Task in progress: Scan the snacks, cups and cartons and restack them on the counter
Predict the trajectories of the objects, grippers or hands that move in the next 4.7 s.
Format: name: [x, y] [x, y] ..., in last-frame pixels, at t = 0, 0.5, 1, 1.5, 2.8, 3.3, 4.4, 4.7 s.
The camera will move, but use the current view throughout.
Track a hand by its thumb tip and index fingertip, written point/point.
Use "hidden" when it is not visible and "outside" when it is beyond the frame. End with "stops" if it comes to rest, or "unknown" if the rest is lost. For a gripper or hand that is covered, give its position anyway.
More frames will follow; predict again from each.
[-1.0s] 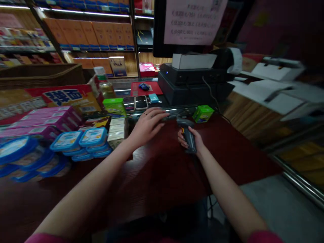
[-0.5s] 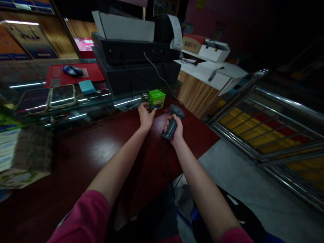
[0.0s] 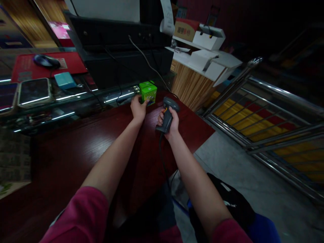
dark gray barcode scanner: [168, 115] [130, 134] [110, 144] [111, 145] [72, 145] [74, 143] [169, 110] [164, 114]
green snack box: [149, 94] [77, 128] [62, 131] [60, 134] outside outside stops
green snack box: [145, 86] [145, 86] [145, 86] [145, 86] [145, 86] [145, 86] [149, 91] [128, 112]
left hand: [148, 100]/[143, 97] [72, 131]/[82, 131] [53, 133]/[60, 129] [48, 138]/[51, 131] outside unknown
right hand: [170, 105]/[164, 111] [126, 124]/[126, 135] [104, 132]/[103, 144] [104, 132]/[103, 144] [59, 130]/[60, 140] [63, 128]/[63, 139] [171, 100]/[166, 105] [163, 104]/[160, 110]

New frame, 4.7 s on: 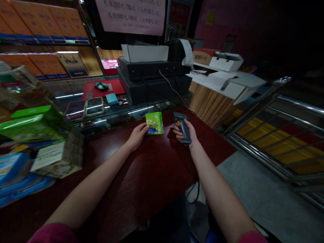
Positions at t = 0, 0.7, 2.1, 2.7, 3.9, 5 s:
dark gray barcode scanner: [183, 128] [135, 142] [136, 143] [136, 144] [134, 145] [92, 182]
green snack box: [154, 124] [87, 135] outside [24, 137] [37, 139] [39, 134]
left hand: [150, 125]/[151, 124] [85, 137]/[91, 136] outside [15, 155]/outside [9, 154]/outside outside
right hand: [183, 119]/[180, 124] [130, 134]/[130, 141] [132, 135]/[131, 141] [132, 135]/[130, 141] [129, 137]/[128, 143] [82, 170]/[83, 180]

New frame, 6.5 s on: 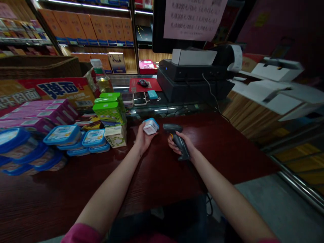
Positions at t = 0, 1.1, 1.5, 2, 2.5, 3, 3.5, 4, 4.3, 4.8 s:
dark gray barcode scanner: [178, 140] [221, 130] [218, 129] [218, 130] [165, 143] [139, 154] [140, 155] [150, 149] [168, 141] [173, 143]
blue-lidded rectangular snack tub: [151, 126] [197, 129] [200, 113] stops
blue-lidded rectangular snack tub: [95, 138] [95, 138] [95, 138] [95, 138] [95, 138] [95, 138] [95, 141] [101, 154] [142, 143] [151, 126]
left hand: [145, 122]/[149, 123] [196, 134]/[202, 129] [201, 118]/[208, 114] [196, 130]/[205, 120] [108, 159]/[109, 144] [97, 154]/[99, 143] [99, 149]/[100, 138] [87, 163]/[92, 151] [136, 141]/[138, 139] [143, 120]/[150, 122]
right hand: [176, 132]/[172, 140] [223, 122]/[218, 126] [221, 120]/[215, 124] [221, 122]/[215, 126] [164, 134]/[162, 139] [135, 143]/[133, 151] [135, 144]/[134, 152] [146, 139]/[144, 147] [166, 131]/[164, 138] [171, 132]/[168, 139]

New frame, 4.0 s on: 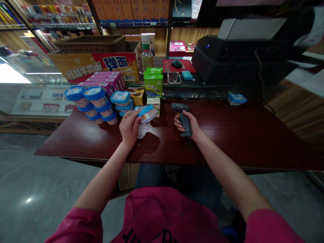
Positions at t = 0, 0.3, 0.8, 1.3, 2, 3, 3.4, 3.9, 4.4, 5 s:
dark gray barcode scanner: [184, 119] [200, 117] [206, 118] [207, 117] [260, 116] [283, 116] [266, 117] [200, 117] [179, 123] [180, 124]
blue-lidded rectangular snack tub: [147, 114] [176, 115] [183, 103] [181, 105] [217, 121] [245, 106] stops
blue-lidded rectangular snack tub: [143, 112] [143, 112] [143, 112] [143, 112] [143, 112] [143, 112] [143, 112] [143, 112] [141, 114] [150, 117]
left hand: [141, 116]/[142, 110] [172, 111]/[173, 111] [177, 96]/[184, 99] [176, 97]/[180, 99] [213, 126]/[224, 116] [245, 109]/[251, 107] [226, 120]/[237, 114] [151, 116]/[150, 105] [141, 119]/[146, 111] [144, 113]/[150, 113]
right hand: [181, 110]/[178, 116] [201, 107]/[197, 113] [205, 108]/[201, 114] [207, 107]/[203, 114] [264, 107]/[257, 112] [293, 108]/[282, 111] [274, 109]/[262, 113] [201, 109]/[197, 115] [177, 115]/[174, 122] [178, 115]/[175, 122]

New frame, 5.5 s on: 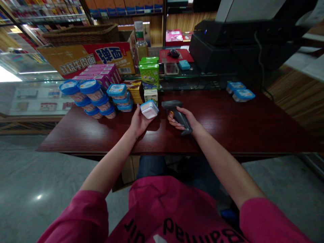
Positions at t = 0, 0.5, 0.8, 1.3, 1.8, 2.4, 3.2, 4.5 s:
dark gray barcode scanner: [178, 116] [178, 116] [189, 113] [242, 106] [274, 103] [272, 102] [271, 101] [173, 111]
blue-lidded rectangular snack tub: [149, 109] [149, 110] [156, 113] [200, 115] [231, 88] [244, 81] stops
left hand: [138, 104]/[149, 103] [138, 104]/[147, 102] [149, 105]/[155, 109] [198, 124]/[207, 112] [230, 94]/[238, 85] [248, 84]/[250, 78] [238, 87]/[244, 76] [123, 100]/[122, 92]
right hand: [175, 107]/[173, 115] [177, 106]/[174, 114] [186, 102]/[182, 110] [244, 95]/[237, 101] [286, 94]/[276, 97] [283, 94]/[273, 97] [283, 93]/[271, 97] [171, 102]/[169, 109]

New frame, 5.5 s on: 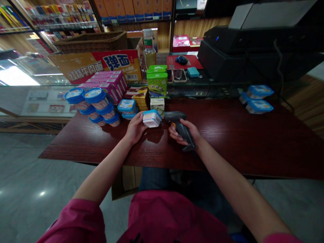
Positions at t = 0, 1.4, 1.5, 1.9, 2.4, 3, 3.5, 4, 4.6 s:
dark gray barcode scanner: [181, 129] [308, 123] [308, 124] [307, 123] [292, 124] [189, 124] [182, 126] [180, 128] [195, 125]
blue-lidded rectangular snack tub: [152, 119] [274, 100] [276, 99] [276, 98] [272, 99] stops
blue-lidded rectangular snack tub: [127, 106] [127, 106] [127, 106] [127, 106] [127, 106] [128, 106] [136, 110] [150, 117] [159, 124]
left hand: [144, 115]/[145, 112] [261, 107]/[272, 102] [268, 105]/[278, 100] [270, 106]/[281, 99] [207, 124]/[223, 116] [135, 113]/[131, 103] [130, 114]/[129, 107] [142, 120]/[143, 115] [157, 132]/[158, 126]
right hand: [179, 119]/[178, 129] outside/[309, 118] outside/[313, 119] outside/[310, 118] [301, 113]/[287, 120] [191, 115]/[187, 122] [183, 117]/[179, 125] [179, 120]/[176, 129] [193, 114]/[189, 122]

